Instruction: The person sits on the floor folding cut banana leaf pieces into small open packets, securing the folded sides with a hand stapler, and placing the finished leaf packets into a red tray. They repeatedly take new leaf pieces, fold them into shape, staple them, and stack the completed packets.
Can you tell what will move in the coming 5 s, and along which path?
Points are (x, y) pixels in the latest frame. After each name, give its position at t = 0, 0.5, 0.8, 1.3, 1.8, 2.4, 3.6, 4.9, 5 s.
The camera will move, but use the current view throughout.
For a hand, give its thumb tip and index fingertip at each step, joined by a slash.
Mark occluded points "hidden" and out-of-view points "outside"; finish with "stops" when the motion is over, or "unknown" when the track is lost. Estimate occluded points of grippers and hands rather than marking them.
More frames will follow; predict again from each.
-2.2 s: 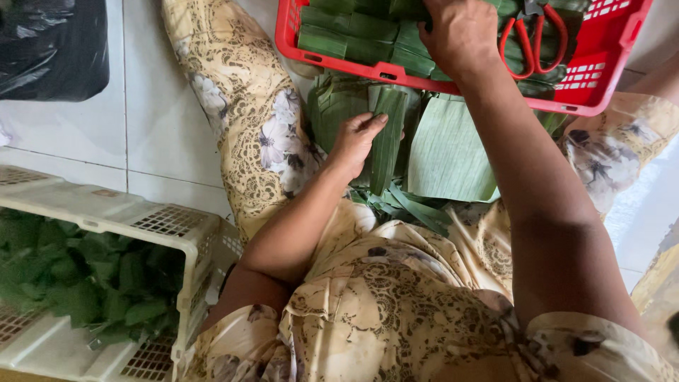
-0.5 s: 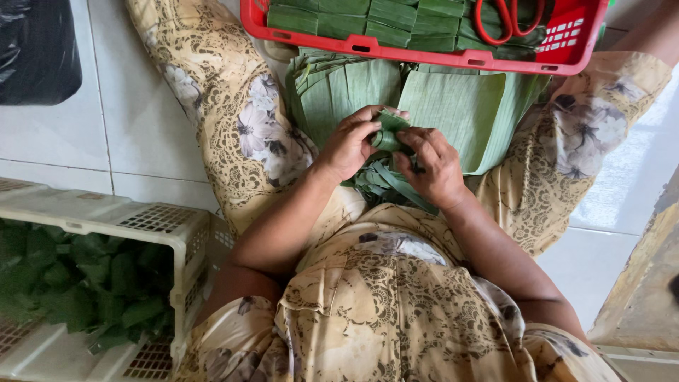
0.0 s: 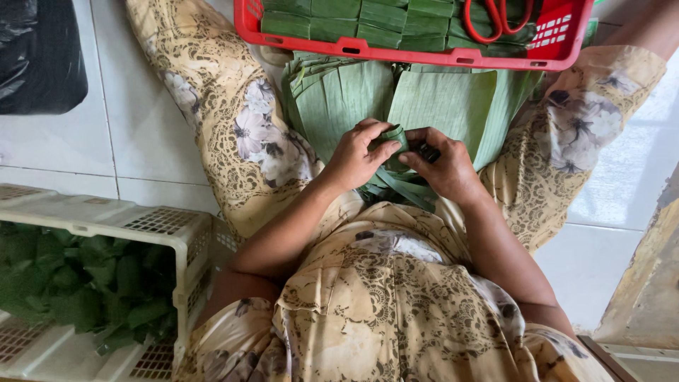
small turquoise stapler: (428, 153) (455, 124) (430, 130) (423, 146) (412, 169) (417, 170) (430, 165) (429, 163) (433, 159)
narrow banana leaf strip: (393, 141) (429, 110) (401, 114) hidden hidden hidden hidden hidden hidden
wide banana leaf wrapper: (441, 111) (435, 120) (405, 133) (399, 154) (386, 159) (398, 168) (392, 205) (395, 206) (397, 201)
left hand: (397, 144)/(393, 127) (395, 109)/(385, 112) (384, 119)/(389, 120) (400, 152)/(399, 139) (392, 154)/(392, 140) (390, 161)/(390, 140) (386, 161)/(392, 153) (398, 157)/(396, 157) (395, 147)/(402, 153)
right hand: (404, 157)/(410, 137) (432, 116)/(441, 105) (409, 120)/(415, 110) (396, 147)/(395, 137) (391, 169)/(396, 143) (396, 170)/(404, 149) (406, 153)/(405, 153) (407, 157)/(406, 154) (410, 151)/(408, 150)

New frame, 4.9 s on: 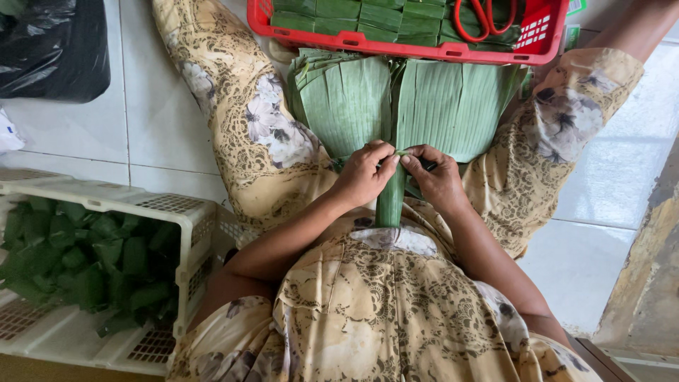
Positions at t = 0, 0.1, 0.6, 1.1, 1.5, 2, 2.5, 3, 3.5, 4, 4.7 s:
small turquoise stapler: (426, 163) (431, 160) (397, 202) (407, 178) (402, 184) (395, 187) (423, 171) (428, 174) (430, 184) (428, 179) (410, 193)
wide banana leaf wrapper: (390, 191) (392, 187) (373, 178) (365, 191) (363, 198) (357, 204) (372, 191) (392, 143) (396, 187) (393, 192) (383, 209)
left hand: (397, 156)/(395, 157) (394, 146)/(401, 153) (379, 137)/(388, 145) (389, 155)/(388, 157) (393, 164)/(388, 162) (392, 177)/(383, 178) (382, 164)/(395, 161) (404, 164)/(392, 132) (401, 199)/(401, 169) (392, 173)/(395, 168) (387, 187)/(384, 176)
right hand: (406, 158)/(405, 156) (408, 151)/(407, 152) (390, 182)/(389, 170) (390, 192)/(398, 154) (388, 193)/(400, 158) (386, 198)/(401, 185) (404, 169)/(406, 151) (409, 175)/(411, 153) (412, 188)/(412, 174) (411, 177)/(412, 171) (392, 194)/(397, 182)

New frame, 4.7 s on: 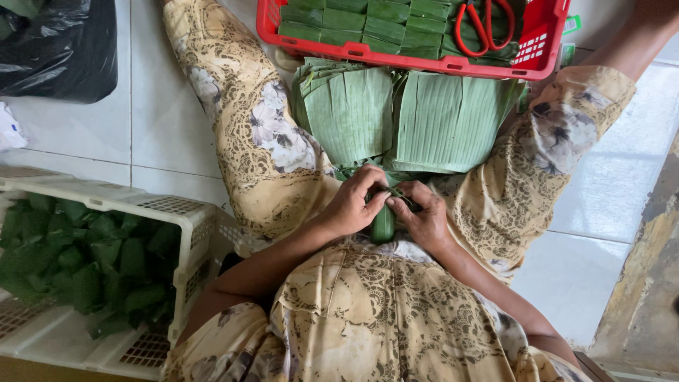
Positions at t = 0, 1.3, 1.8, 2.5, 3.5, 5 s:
red-handled scissors: (485, 16) (485, 16) (485, 16) (485, 16) (485, 16) (411, 199)
small turquoise stapler: (408, 202) (401, 213) (391, 206) (388, 207) (451, 133) (459, 136)
wide banana leaf wrapper: (382, 216) (373, 197) (364, 209) (365, 211) (372, 154) (363, 191)
left hand: (386, 195)/(384, 184) (379, 172)/(384, 176) (377, 187)/(376, 188) (381, 196)/(378, 192) (362, 131)/(379, 119) (372, 165)/(378, 168)
right hand: (391, 202)/(396, 191) (395, 193)/(393, 183) (378, 216)/(385, 180) (380, 214)/(391, 198) (437, 134)/(457, 110) (410, 220)/(431, 198)

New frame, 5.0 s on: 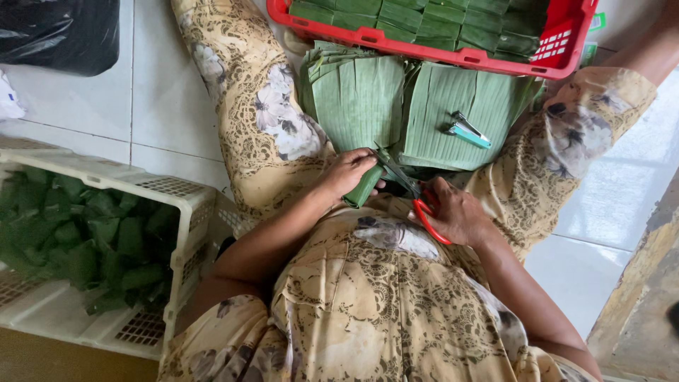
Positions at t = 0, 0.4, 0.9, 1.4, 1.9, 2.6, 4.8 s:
red-handled scissors: (414, 194) (411, 203) (466, 168) (513, 0) (499, 2) stops
wide banana leaf wrapper: (365, 183) (361, 196) (126, 178) hidden hidden hidden hidden
narrow banana leaf strip: hidden hidden hidden (374, 98) (378, 85) (406, 112) (394, 132)
left hand: (376, 156)/(382, 160) (375, 174)/(380, 177) (144, 182)/(124, 167) (367, 111)/(357, 88) (388, 113)/(383, 102) (395, 118)/(391, 120) (399, 117)/(394, 119)
right hand: (410, 214)/(433, 193) (413, 214)/(426, 209) (459, 168)/(474, 160) (507, 1)/outside (493, 22)/(498, 6) (402, 136)/(401, 129) outside

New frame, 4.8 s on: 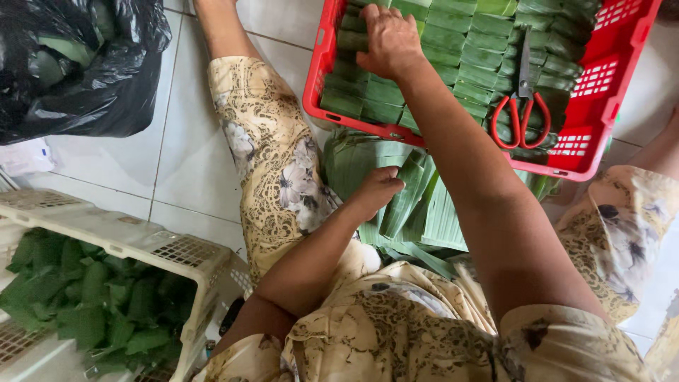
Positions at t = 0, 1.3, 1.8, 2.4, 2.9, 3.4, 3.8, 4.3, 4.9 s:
narrow banana leaf strip: (407, 193) (402, 188) (410, 176) (409, 182) (407, 183) (430, 203) (482, 176) (489, 172) (487, 169)
left hand: (413, 179)/(408, 180) (397, 165)/(406, 164) (410, 172)/(415, 163) (405, 176)/(405, 175) (413, 185)/(415, 184) (421, 195)/(413, 177) (399, 170)/(402, 144) (424, 160)/(422, 157) (436, 160)/(425, 161)
right hand: (348, 56)/(357, 4) (406, 198)/(413, 179) (419, 209)/(421, 199) (404, 213)/(406, 199) (420, 192)/(423, 178) (436, 214)/(442, 194) (478, 175)/(498, 159) (488, 167)/(507, 148) (489, 166)/(509, 146)

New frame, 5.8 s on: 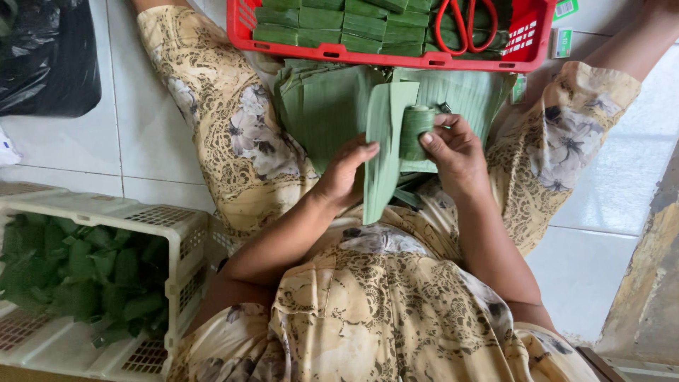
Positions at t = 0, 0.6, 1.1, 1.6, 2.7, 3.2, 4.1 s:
narrow banana leaf strip: (417, 133) hidden hidden hidden hidden hidden (382, 151)
wide banana leaf wrapper: (384, 146) (380, 164) (373, 159) (380, 164) (383, 149) (393, 154) (375, 168)
left hand: (374, 142)/(389, 137) (380, 165)/(378, 146) (384, 168)/(369, 127) (381, 166)/(373, 148) (383, 161)/(377, 142) (367, 168)/(369, 129) (372, 175)/(371, 147)
right hand: (429, 136)/(436, 122) (399, 157)/(394, 153) (371, 182)/(384, 149) (395, 172)/(396, 156) (402, 160)/(403, 157) (436, 138)/(440, 129) (384, 172)/(387, 148)

